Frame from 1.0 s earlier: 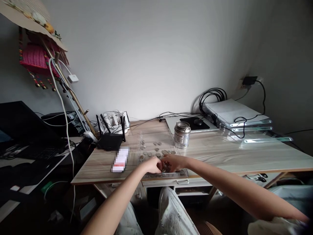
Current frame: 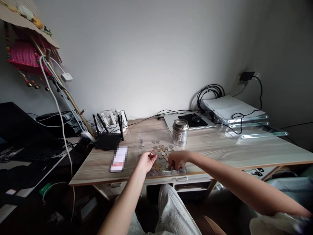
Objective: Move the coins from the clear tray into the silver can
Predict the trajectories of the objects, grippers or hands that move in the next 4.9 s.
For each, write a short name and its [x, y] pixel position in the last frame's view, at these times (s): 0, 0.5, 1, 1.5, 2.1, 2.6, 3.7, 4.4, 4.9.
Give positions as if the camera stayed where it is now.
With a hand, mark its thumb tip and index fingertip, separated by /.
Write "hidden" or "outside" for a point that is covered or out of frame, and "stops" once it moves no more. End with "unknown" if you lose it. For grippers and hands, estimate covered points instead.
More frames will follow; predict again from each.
left hand: [152, 153]/[153, 150] [155, 151]/[157, 150] [158, 153]/[159, 150] [156, 151]/[156, 150] [156, 152]/[157, 150] [155, 152]/[157, 149] [155, 152]/[159, 149] [155, 150]/[161, 150] [159, 157]/[161, 152]
right hand: [177, 169]/[175, 169] [156, 151]/[157, 154] [183, 122]/[181, 122] [157, 153]/[161, 152] [182, 120]/[181, 120] [174, 126]/[172, 126] [169, 131]/[166, 130] [160, 149]/[159, 148] [175, 122]/[175, 122]

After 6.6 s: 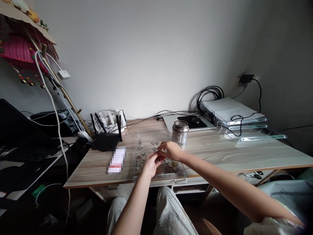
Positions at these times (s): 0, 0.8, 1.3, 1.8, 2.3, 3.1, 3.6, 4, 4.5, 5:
handful of coins: hidden hidden hidden hidden hidden hidden hidden [154, 167] [155, 170] [153, 159]
pile of loose coins: [167, 166] [167, 166] [167, 166] [167, 166] [167, 166] [167, 166] [159, 164] [166, 165] stops
left hand: [159, 153]/[160, 153] [159, 157]/[159, 150] [154, 154]/[156, 149] [153, 152]/[157, 148] [146, 151]/[152, 146] [158, 151]/[160, 148] [154, 169]/[154, 163] [156, 174]/[159, 173] [158, 177]/[161, 174] [155, 156]/[156, 153]
right hand: [160, 151]/[159, 150] [171, 131]/[169, 130] [160, 143]/[159, 145] [181, 122]/[180, 123] [156, 154]/[154, 156] [163, 137]/[160, 135] [165, 172]/[161, 162] [175, 171]/[174, 172] [178, 170]/[173, 167] [181, 170]/[179, 172]

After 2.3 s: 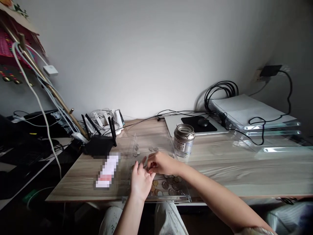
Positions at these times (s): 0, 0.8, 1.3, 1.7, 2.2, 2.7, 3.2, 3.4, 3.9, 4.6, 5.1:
handful of coins: hidden hidden hidden [150, 182] [151, 186] [149, 171] [155, 171] [154, 172] [153, 172] [153, 172] [150, 173]
pile of loose coins: [163, 185] [163, 185] [153, 185] [159, 194] stops
left hand: [140, 161]/[148, 155] [154, 163]/[157, 157] [149, 184]/[150, 175] [152, 191]/[155, 190] [153, 195]/[157, 192] [152, 167]/[153, 164] [155, 167]/[157, 164] [155, 171]/[157, 164] [154, 163]/[154, 164] [150, 163]/[154, 162] [145, 161]/[151, 161]
right hand: [151, 167]/[148, 171] [161, 145]/[158, 142] [163, 189]/[159, 174] [175, 188]/[174, 189] [179, 188]/[173, 182] [183, 188]/[180, 191] [160, 161]/[158, 160] [173, 133]/[172, 133] [161, 152]/[159, 148] [185, 127]/[183, 127] [155, 171]/[150, 173]

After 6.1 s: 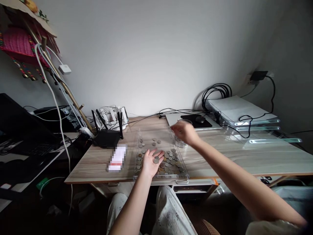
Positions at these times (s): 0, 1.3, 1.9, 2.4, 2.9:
pile of loose coins: [168, 164] [168, 164] [168, 164] [157, 161] [163, 170]
left hand: [150, 149]/[157, 148] [148, 147]/[156, 144] [154, 142]/[156, 140] [153, 156]/[154, 154] [162, 173]/[163, 170]
right hand: [172, 130]/[170, 130] [160, 152]/[157, 153] [170, 128]/[168, 126] [158, 169]/[156, 158] unknown

